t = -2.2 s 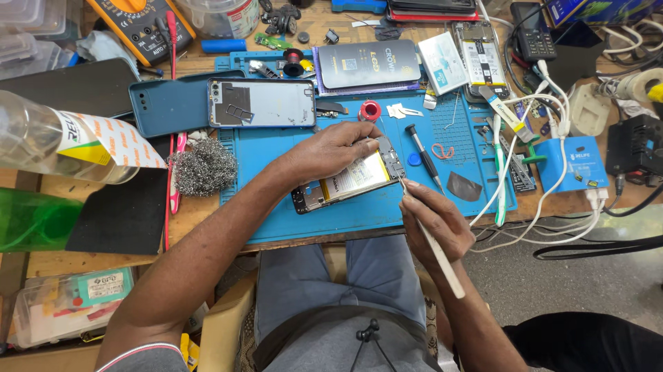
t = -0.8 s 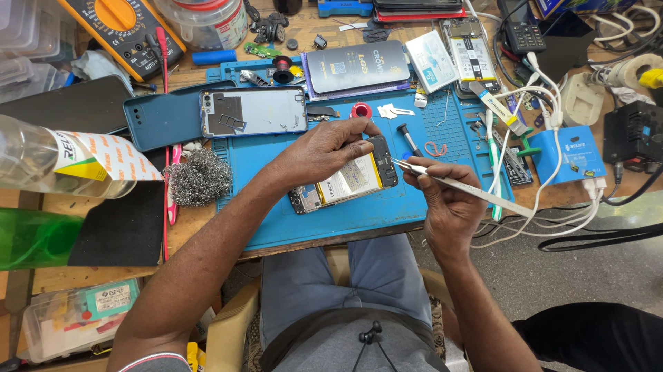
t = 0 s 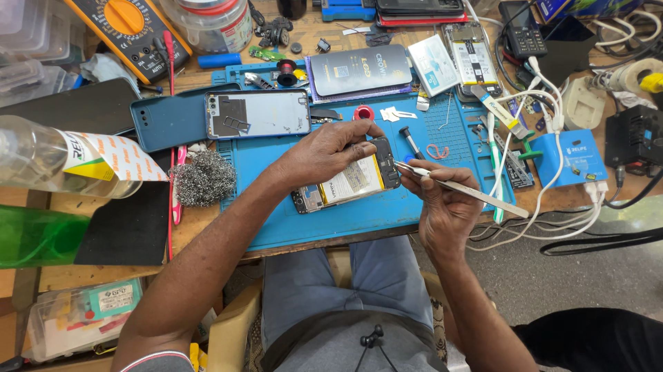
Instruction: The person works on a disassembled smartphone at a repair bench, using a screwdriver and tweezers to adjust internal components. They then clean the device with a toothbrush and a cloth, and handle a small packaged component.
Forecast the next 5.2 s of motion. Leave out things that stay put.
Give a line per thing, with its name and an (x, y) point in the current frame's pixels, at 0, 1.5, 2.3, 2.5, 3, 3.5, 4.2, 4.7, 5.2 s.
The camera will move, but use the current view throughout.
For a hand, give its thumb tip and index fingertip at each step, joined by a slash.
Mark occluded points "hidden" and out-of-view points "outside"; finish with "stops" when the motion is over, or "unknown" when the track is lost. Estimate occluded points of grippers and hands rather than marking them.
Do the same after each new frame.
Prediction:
long metal tweezers: (461, 188) (461, 189) (433, 194) (430, 194) (431, 196) (414, 213) (456, 191) (466, 157) (469, 156)
small black phone speaker module: (386, 162) (386, 162) (377, 146) (376, 147) (378, 146) (381, 144) (391, 143) (386, 167) (386, 170)
left hand: (376, 148)/(382, 140) (382, 148)/(389, 137) (361, 146)/(369, 134) (363, 146)/(371, 136) (364, 146)/(372, 137) (366, 142)/(377, 138) (373, 138)/(385, 131) (370, 161)/(371, 145) (371, 163)/(372, 149)
right hand: (426, 179)/(432, 173) (435, 180)/(439, 175) (394, 171)/(396, 158) (393, 172)/(395, 159) (392, 172)/(394, 160) (385, 180)/(387, 169) (424, 169)/(429, 161) (426, 153)/(429, 146) (418, 155)/(422, 147)

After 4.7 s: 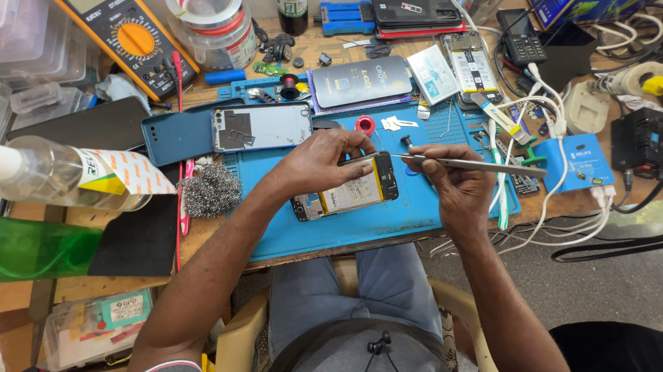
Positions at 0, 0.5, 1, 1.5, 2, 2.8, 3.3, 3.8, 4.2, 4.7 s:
opened smartphone with exposed battery: (345, 190) (345, 190) (344, 194) (346, 195) (345, 195) (331, 190) (347, 182) (337, 187) (333, 193) (328, 188)
long metal tweezers: (466, 164) (469, 163) (458, 177) (460, 147) (447, 156) (448, 137) (298, 95) (405, 134) (500, 169) (484, 155)
small black phone speaker module: (386, 176) (387, 179) (387, 179) (388, 184) (393, 186) (408, 131) (344, 128) (277, 124) stops
left hand: (371, 170)/(371, 154) (371, 172)/(372, 158) (372, 175)/(373, 160) (375, 177)/(383, 155) (376, 170)/(385, 155) (353, 169)/(354, 150) (359, 208)/(352, 163) (354, 212)/(352, 156) (359, 189)/(360, 154) (351, 166)/(355, 148)
right hand: (426, 161)/(429, 154) (418, 163)/(422, 155) (410, 168)/(417, 161) (429, 152)/(427, 152) (439, 154)/(425, 160) (420, 143)/(422, 135) (304, 112)/(310, 97) (389, 66)/(375, 82) (484, 171)/(461, 180) (477, 132)/(465, 170)

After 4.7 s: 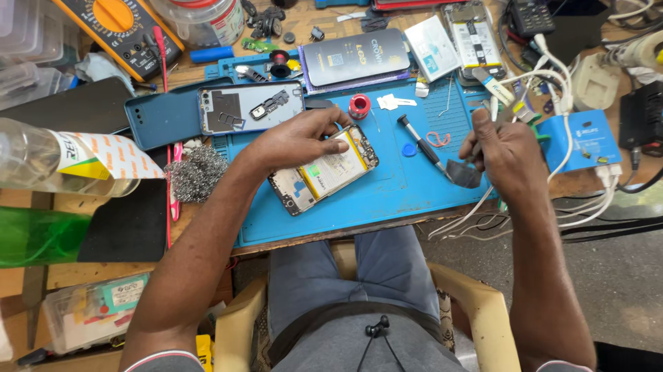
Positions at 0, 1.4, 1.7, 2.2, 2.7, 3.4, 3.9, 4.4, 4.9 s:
opened smartphone with exposed battery: (323, 170) (334, 160) (333, 165) (329, 172) stops
long metal tweezers: (485, 134) (451, 133) (450, 130) (455, 123) (441, 121) (425, 116) (412, 119) (409, 123) (414, 113)
left hand: (346, 148)/(350, 129) (358, 133)/(364, 115) (359, 141)/(363, 122) (361, 155)/(359, 130) (359, 166)/(359, 132) (361, 167)/(362, 133) stops
right hand: (478, 110)/(465, 151) (435, 158)/(437, 145) (460, 149)/(460, 129) (467, 142)/(468, 126) (433, 131)/(448, 108) (400, 138)/(422, 105) (396, 138)/(412, 107) (395, 140)/(409, 113) (391, 131)/(414, 101)

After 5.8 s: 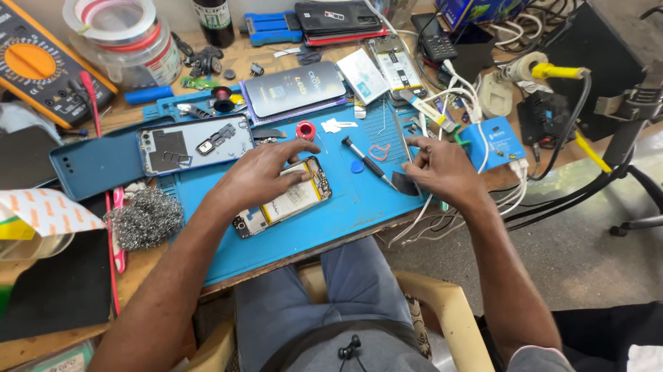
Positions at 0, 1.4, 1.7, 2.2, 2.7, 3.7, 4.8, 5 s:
blue plastic pry pick: (356, 166) (322, 171) (318, 172) (327, 170) (318, 169) (311, 177) (350, 183) (350, 183)
left hand: (310, 176)/(315, 148) (312, 176)/(303, 137) (314, 176)/(302, 136) (315, 176)/(305, 137) (312, 170)/(302, 133) (313, 169)/(300, 137) (309, 196)/(302, 157) (308, 196)/(300, 157)
right hand: (411, 168)/(410, 142) (329, 173)/(325, 160) (324, 177)/(323, 164) (331, 166)/(329, 158) (325, 178)/(323, 161) (319, 190)/(315, 179) (359, 184)/(353, 174) (330, 189)/(325, 179)

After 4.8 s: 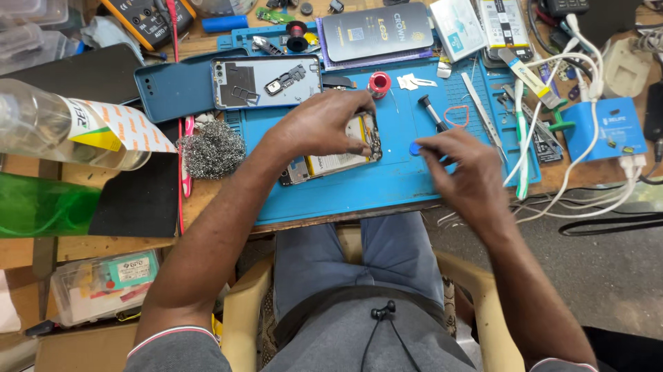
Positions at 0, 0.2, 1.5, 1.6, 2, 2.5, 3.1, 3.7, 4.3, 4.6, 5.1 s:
long metal tweezers: (484, 116) (484, 116) (536, 76) (487, 78) (428, 89) (429, 88) (472, 100) (461, 147) (466, 147) (470, 139) (463, 99)
left hand: (366, 156)/(366, 113) (365, 156)/(364, 112) (367, 154)/(352, 112) (367, 154)/(350, 112) (368, 156)/(351, 113) (367, 157)/(351, 115) (366, 155)/(357, 118) (365, 157)/(358, 120) (366, 156)/(358, 116) (362, 159)/(363, 114) (367, 167)/(369, 104)
right hand: (426, 151)/(421, 140) (392, 152)/(388, 141) (502, 92)/(531, 65) (444, 114)/(474, 72) (397, 110)/(422, 85) (398, 103)/(426, 79) (430, 111)/(462, 96) (422, 152)/(444, 142) (426, 148)/(453, 139) (434, 140)/(462, 132) (432, 110)/(459, 84)

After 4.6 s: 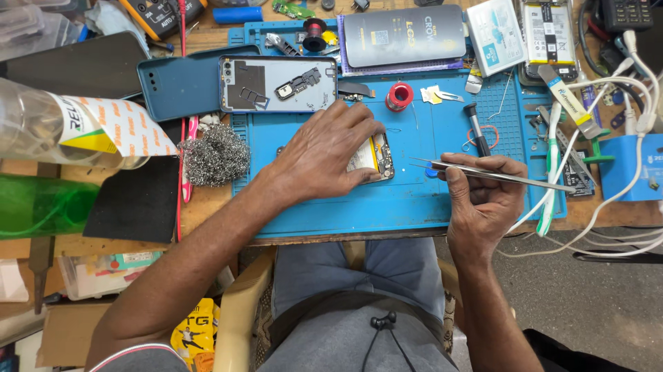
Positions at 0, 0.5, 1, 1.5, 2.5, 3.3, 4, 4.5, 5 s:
opened smartphone with exposed battery: (338, 162) (337, 162) (339, 158) (339, 160) (338, 160) (337, 162) (340, 161) (349, 178) (349, 178)
long metal tweezers: (492, 175) (489, 132) (456, 113) (454, 80) (460, 148) (458, 161) stops
tiny thin metal part: hidden hidden hidden hidden hidden (443, 142) (478, 149) (563, 149) (585, 144)
left hand: (372, 179)/(378, 131) (377, 188)/(386, 124) (378, 187)/(392, 127) (378, 190)/(393, 135) (375, 190)/(383, 138) (377, 191)/(379, 137) (372, 198)/(378, 132) (366, 203)/(352, 131) (299, 326)/(261, 313)
right hand: (452, 168)/(484, 163) (453, 137)/(487, 112) (428, 124)/(453, 89) (423, 106)/(437, 78) (445, 156)/(463, 117) (453, 154)/(458, 148) (481, 167)/(487, 163) (557, 161)/(566, 148) (586, 161)/(595, 144)

